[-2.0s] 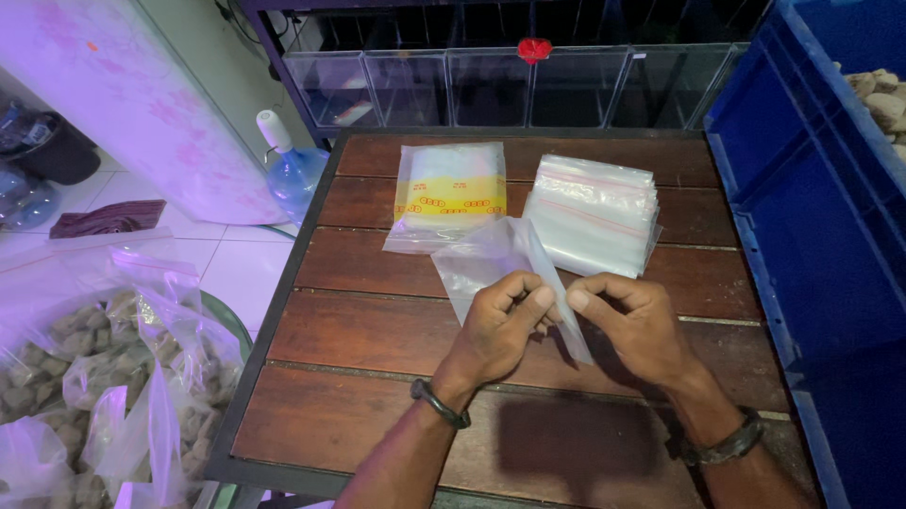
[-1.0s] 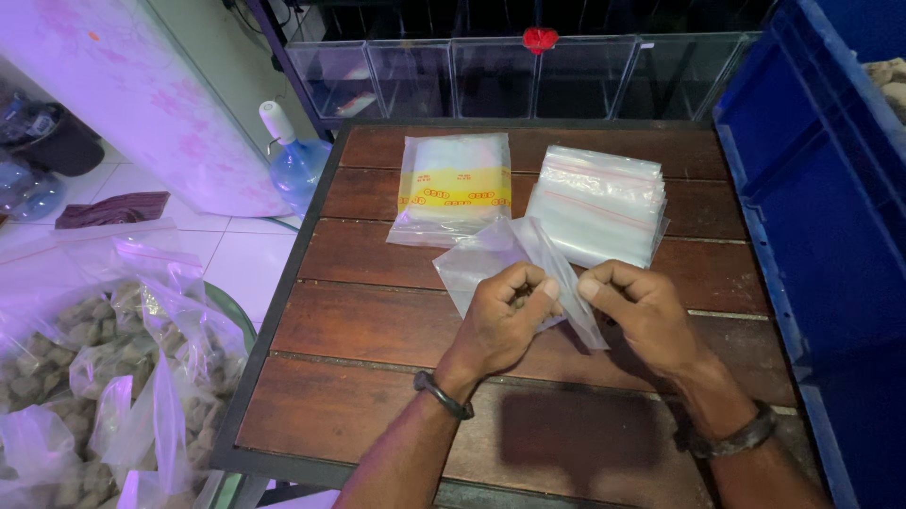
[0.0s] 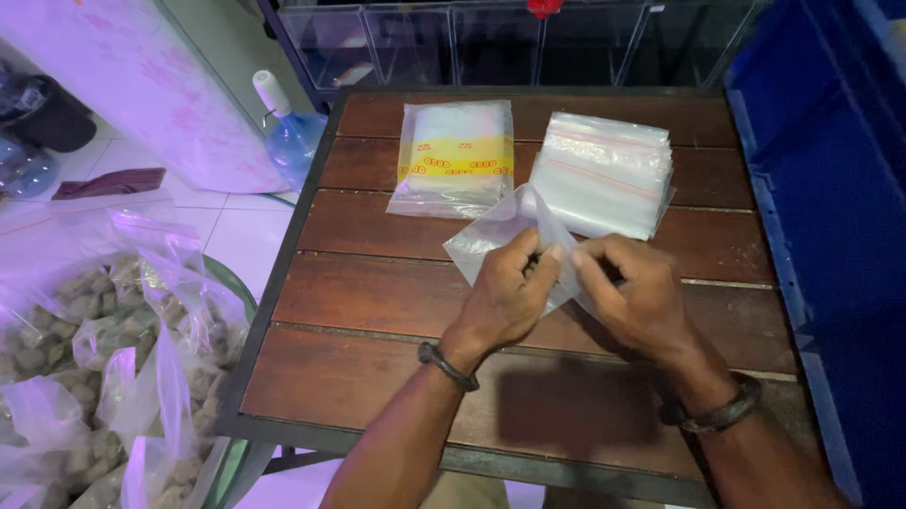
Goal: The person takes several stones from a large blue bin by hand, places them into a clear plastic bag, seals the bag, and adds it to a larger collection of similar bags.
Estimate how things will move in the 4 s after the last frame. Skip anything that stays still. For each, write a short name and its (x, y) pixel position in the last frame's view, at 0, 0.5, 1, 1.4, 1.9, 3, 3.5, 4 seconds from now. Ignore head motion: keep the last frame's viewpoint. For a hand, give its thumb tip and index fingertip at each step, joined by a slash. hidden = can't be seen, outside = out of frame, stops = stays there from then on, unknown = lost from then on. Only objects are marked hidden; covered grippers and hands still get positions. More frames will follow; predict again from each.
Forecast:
clear zip plastic bag: (512, 240) (572, 218) (606, 215) (673, 304) (801, 284) (832, 258) (868, 266) (894, 273)
left hand: (555, 251)/(546, 267) (526, 207)/(521, 183) (564, 271)/(526, 243) (699, 266)/(697, 240) (791, 230)/(748, 219) (825, 216)/(798, 205) (876, 213)/(847, 202) outside/(874, 202)
right hand: (574, 252)/(575, 257) (628, 167)/(624, 175) (670, 159)/(625, 137) (765, 231)/(724, 217) outside (858, 181)/(827, 144) outside outside

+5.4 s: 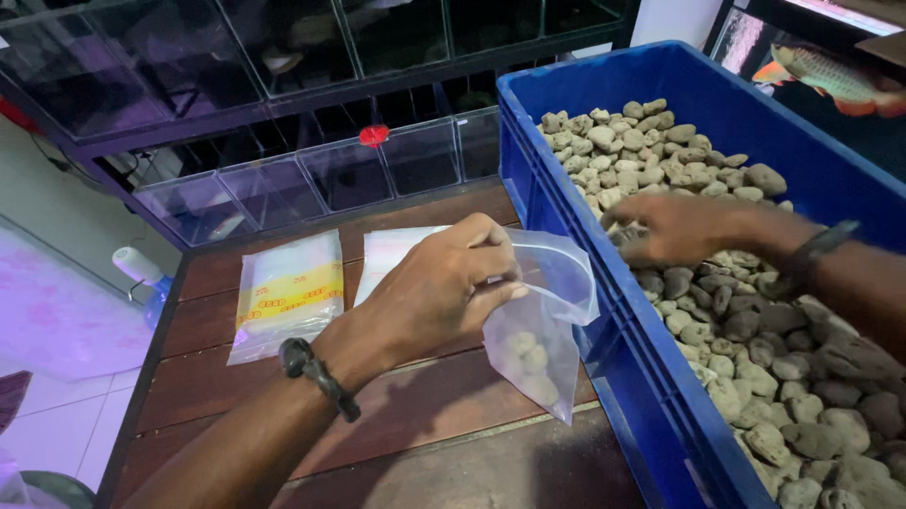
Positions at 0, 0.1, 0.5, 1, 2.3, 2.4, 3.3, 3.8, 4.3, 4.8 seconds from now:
clear zip plastic bag: (541, 322) (542, 324) (552, 324) (555, 326) (556, 328) (554, 327) (543, 337) (532, 318) (479, 343) (442, 356)
handful of beige stones: hidden hidden hidden hidden hidden (642, 261) (544, 282) hidden hidden hidden
left hand: (524, 296)/(511, 290) (525, 299)/(512, 291) (536, 305)/(518, 299) (538, 306)/(517, 300) (529, 307)/(522, 308) (531, 305)/(524, 309) (521, 290)/(521, 299) (506, 291)/(500, 293) (456, 298)/(448, 313) (425, 310)/(418, 320)
right hand: (614, 254)/(602, 232) (596, 296)/(570, 276) (582, 296)/(566, 248) (596, 288)/(603, 278) (630, 298)/(624, 291) (638, 278)/(628, 278) (521, 240)/(519, 260) (604, 343)/(603, 326) (605, 505)/(575, 484) (571, 452)/(580, 453)

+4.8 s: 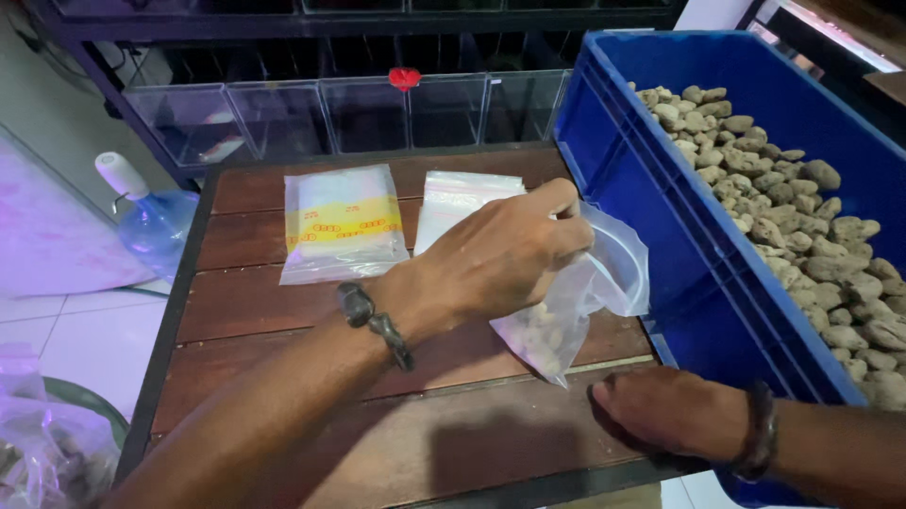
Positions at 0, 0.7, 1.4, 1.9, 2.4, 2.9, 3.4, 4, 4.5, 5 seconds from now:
clear zip plastic bag: (572, 294) (564, 299) (650, 280) (668, 285) (680, 287) (671, 283) (668, 281) (660, 288) (657, 287) (628, 294)
handful of beige stones: hidden hidden hidden hidden hidden (749, 261) (778, 191) (675, 209) (637, 321) hidden
left hand: (555, 249)/(552, 257) (561, 260)/(553, 257) (631, 235)/(616, 241) (651, 255)/(644, 261) (665, 275)/(659, 279) (641, 273)/(649, 274) (654, 268)/(653, 267) (652, 259)/(651, 259) (652, 264)/(643, 262) (578, 251)/(565, 239)
right hand: (612, 406)/(619, 408) (602, 273)/(593, 241) (720, 279)/(692, 283) (714, 279)/(700, 242) (707, 289)/(685, 261) (720, 275)/(699, 272) (785, 199)/(757, 174) (670, 233)/(647, 212) (687, 262)/(663, 245) (699, 308)/(686, 301)

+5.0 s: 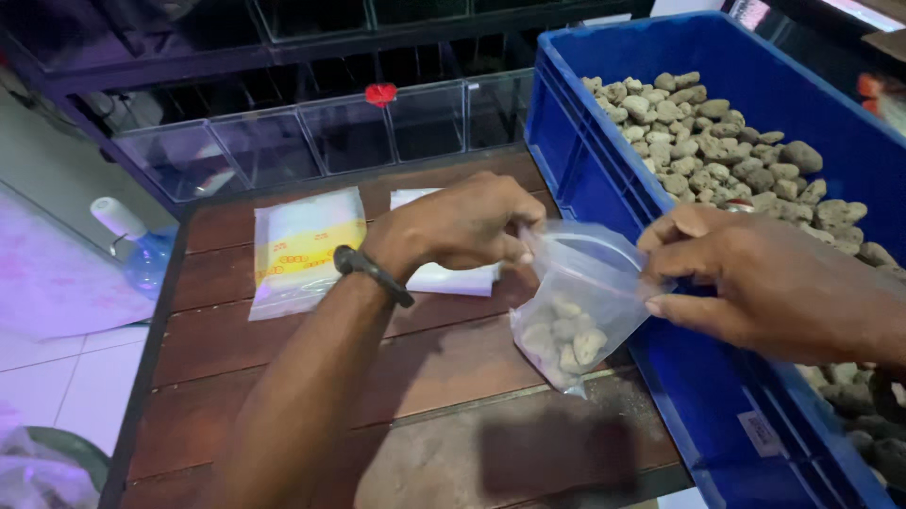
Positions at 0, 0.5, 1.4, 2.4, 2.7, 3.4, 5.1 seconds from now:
clear zip plastic bag: (580, 303) (466, 312) (415, 336) (413, 353) (413, 356) (413, 372) (285, 444)
left hand: (526, 261)/(509, 251) (378, 310)/(355, 314) (387, 347)/(378, 323) (368, 330)/(363, 335) (371, 330)/(365, 330) (384, 332)/(386, 329) outside/(213, 454)
right hand: (656, 313)/(644, 305) (565, 255)/(562, 266) (428, 362)/(428, 302) (424, 315)/(427, 301) (418, 319)/(419, 303) (403, 322)/(403, 313) unknown

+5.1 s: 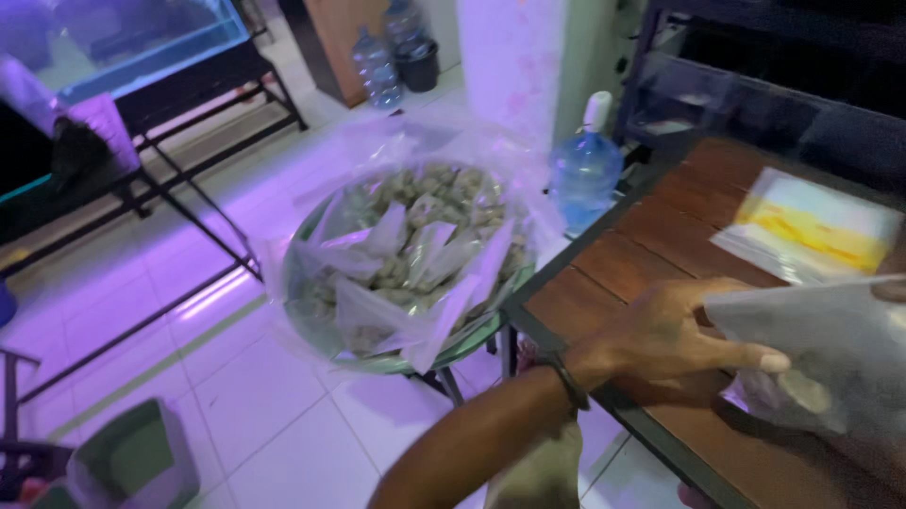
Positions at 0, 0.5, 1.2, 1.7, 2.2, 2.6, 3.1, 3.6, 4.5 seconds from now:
clear zip plastic bag: (818, 361) (458, 157) (348, 166) (354, 183) (354, 183) hidden hidden hidden hidden
left hand: (776, 364)/(776, 317) (430, 186)/(430, 164) (326, 167)/(326, 174) (332, 195)/(307, 190) (356, 224)/(352, 208) (470, 209)/(472, 206) (810, 338)/(816, 314) outside outside

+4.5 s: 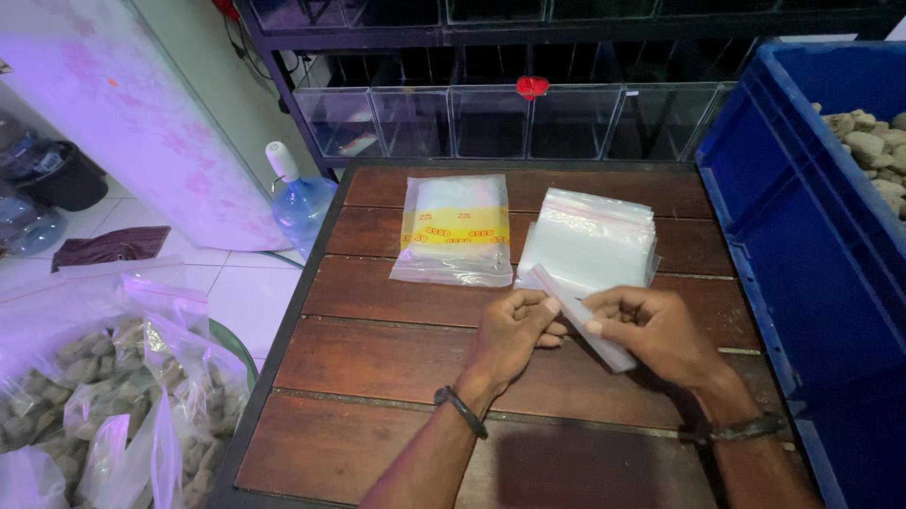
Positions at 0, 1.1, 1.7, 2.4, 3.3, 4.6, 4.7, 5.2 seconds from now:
clear zip plastic bag: (583, 294) (584, 319) (556, 327) (498, 290) (504, 327) (508, 307) (530, 299) (551, 257)
left hand: (558, 301)/(555, 300) (555, 306)/(568, 319) (520, 297)/(526, 312) (553, 305)/(555, 297) (560, 312)/(555, 317) (552, 312)/(536, 330) (547, 313)/(527, 329) (531, 230)/(541, 215)
right hand: (598, 328)/(592, 298) (599, 314)/(611, 319) (591, 309)/(582, 301) (570, 310)/(569, 298) (577, 314)/(569, 313) (608, 284)/(609, 290) (619, 282)/(621, 286) (594, 240)/(595, 233)

